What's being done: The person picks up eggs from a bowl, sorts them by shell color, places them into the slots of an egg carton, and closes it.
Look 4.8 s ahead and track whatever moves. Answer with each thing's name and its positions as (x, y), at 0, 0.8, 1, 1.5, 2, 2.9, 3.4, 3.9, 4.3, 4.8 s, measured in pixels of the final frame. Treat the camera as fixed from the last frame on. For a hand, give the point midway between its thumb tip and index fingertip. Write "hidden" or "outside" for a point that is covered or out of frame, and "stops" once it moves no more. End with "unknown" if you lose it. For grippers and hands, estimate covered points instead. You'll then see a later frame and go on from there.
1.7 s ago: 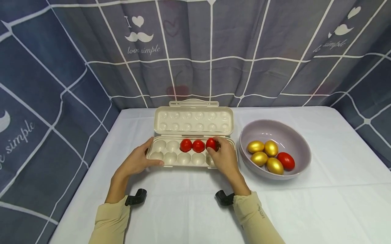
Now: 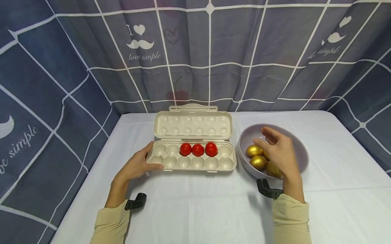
red egg: (282, 164) (282, 164) (282, 164) (283, 166) (275, 156) (266, 152) (265, 153) (264, 153) (264, 151) (259, 138)
right hand: (258, 134) (274, 143) (276, 146) (280, 153) (273, 151) (267, 151) (265, 152) (264, 153) (264, 151) (260, 136)

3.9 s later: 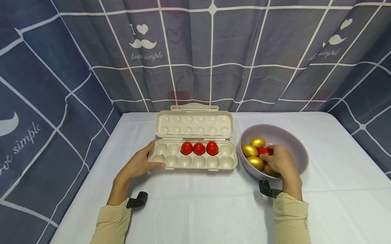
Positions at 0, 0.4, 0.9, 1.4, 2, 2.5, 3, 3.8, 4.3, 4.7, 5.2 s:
red egg: (265, 152) (265, 151) (260, 138) (243, 133) (225, 137) (221, 142) (223, 144) (224, 146) stops
right hand: (265, 153) (265, 151) (261, 137) (243, 132) (223, 136) (221, 141) (223, 143) (223, 142) (224, 141) (222, 143) (223, 140)

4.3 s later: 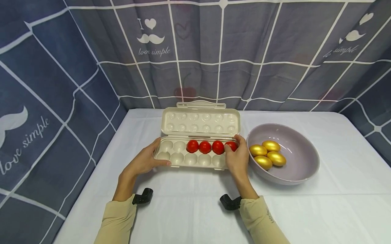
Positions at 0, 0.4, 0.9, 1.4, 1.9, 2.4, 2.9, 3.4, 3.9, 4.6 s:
right hand: (231, 140) (229, 142) (230, 139) (226, 139) (232, 134) (242, 131) (253, 132) (262, 135) (263, 139) (254, 146)

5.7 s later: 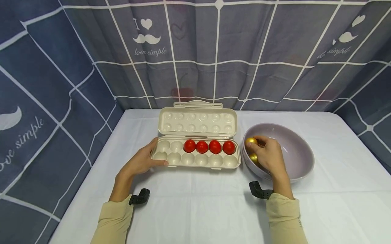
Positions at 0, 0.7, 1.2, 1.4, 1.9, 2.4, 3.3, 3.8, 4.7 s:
golden egg: (251, 143) (248, 134) (219, 141) (210, 145) (194, 153) (191, 157) (187, 158) stops
right hand: (250, 142) (249, 131) (219, 138) (209, 142) (192, 152) (187, 156) (184, 159) (186, 157) (187, 157)

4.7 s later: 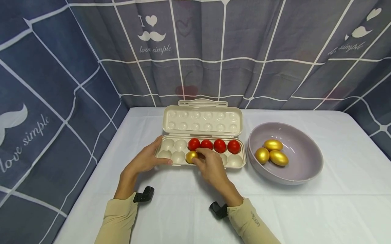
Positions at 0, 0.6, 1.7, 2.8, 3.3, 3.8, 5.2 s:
right hand: (192, 156) (196, 152) (214, 144) (234, 138) (247, 137) (256, 141) (254, 151)

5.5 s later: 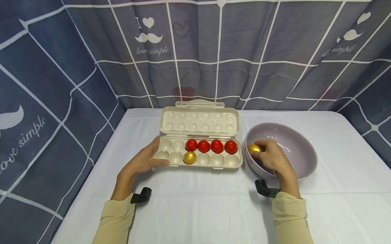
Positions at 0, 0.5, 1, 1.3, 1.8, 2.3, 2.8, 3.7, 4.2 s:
golden egg: (254, 149) (255, 144) (259, 137) (257, 135) (246, 135) (239, 135) (227, 137) (219, 142) (211, 148)
right hand: (251, 150) (253, 144) (257, 136) (255, 134) (245, 133) (236, 134) (224, 136) (215, 142) (207, 148)

